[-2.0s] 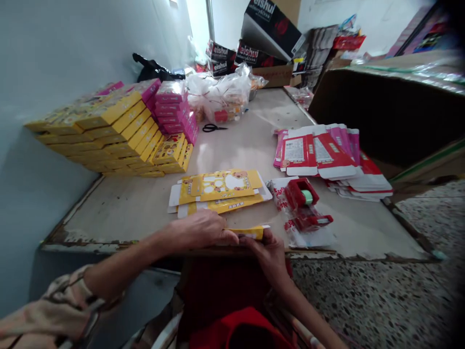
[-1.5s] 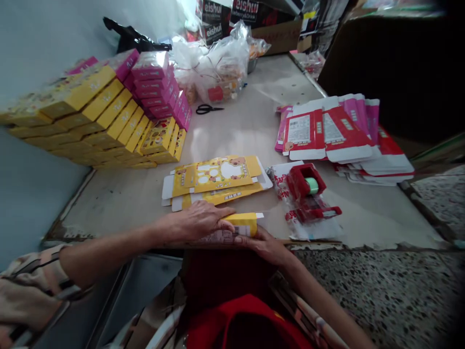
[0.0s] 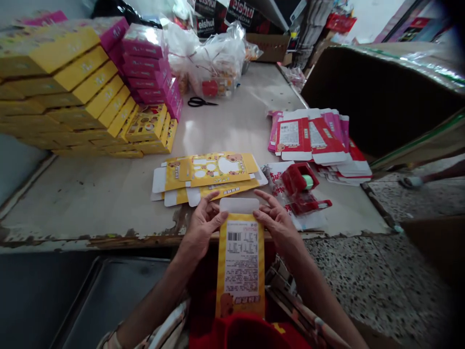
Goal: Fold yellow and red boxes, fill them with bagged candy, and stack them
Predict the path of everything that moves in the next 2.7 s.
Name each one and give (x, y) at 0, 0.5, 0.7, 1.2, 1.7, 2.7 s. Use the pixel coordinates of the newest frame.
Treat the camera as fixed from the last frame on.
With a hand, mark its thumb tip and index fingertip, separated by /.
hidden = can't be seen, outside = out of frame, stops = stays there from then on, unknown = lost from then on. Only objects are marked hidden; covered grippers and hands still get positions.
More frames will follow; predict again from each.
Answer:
yellow candy box: (241, 260) (244, 254) (245, 253) (245, 226) (249, 250) (271, 278)
left hand: (229, 211)/(223, 199) (238, 211)/(234, 211) (237, 213)/(237, 212) (245, 193)/(231, 190) (258, 205)/(250, 206) (296, 223)/(284, 232)
right hand: (253, 210)/(253, 197) (252, 213)/(254, 213) (257, 216)/(258, 214) (349, 203)/(344, 185) (323, 193)/(322, 197) (307, 239)/(310, 247)

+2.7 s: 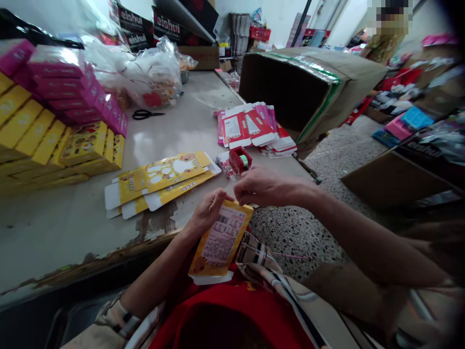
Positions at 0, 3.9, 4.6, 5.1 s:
yellow candy box: (221, 239) (136, 198) (118, 198) (104, 198)
clear bag of candy: hidden (123, 156) (100, 167) (90, 194)
left hand: (228, 190)/(230, 204) (129, 230)/(155, 171) unknown
right hand: (242, 200)/(244, 205) (126, 154)/(95, 145) (123, 165)/(112, 169) (102, 207)/(101, 205)

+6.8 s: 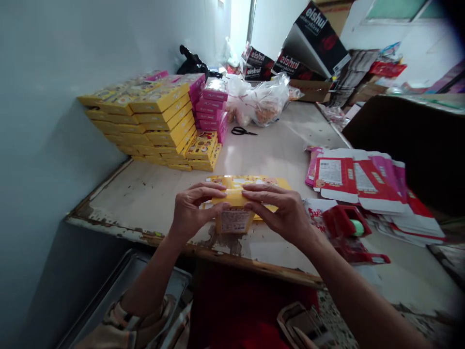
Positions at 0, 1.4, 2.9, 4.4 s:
yellow candy box: (234, 213) (294, 310) (311, 327) (202, 135)
left hand: (229, 207)/(226, 196) (286, 252)/(279, 258) (362, 310)/(332, 286) (252, 186)/(250, 171)
right hand: (248, 205)/(240, 195) (399, 251)/(384, 250) (351, 288)/(367, 306) (326, 323)/(324, 329)

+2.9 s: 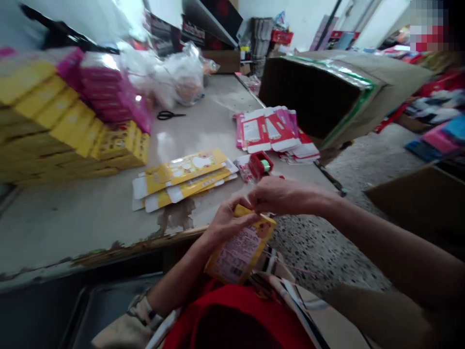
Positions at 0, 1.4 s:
yellow candy box: (240, 247) (109, 129)
left hand: (265, 217)/(254, 214) (190, 167)/(185, 154)
right hand: (263, 208)/(270, 214) (261, 241)/(263, 246)

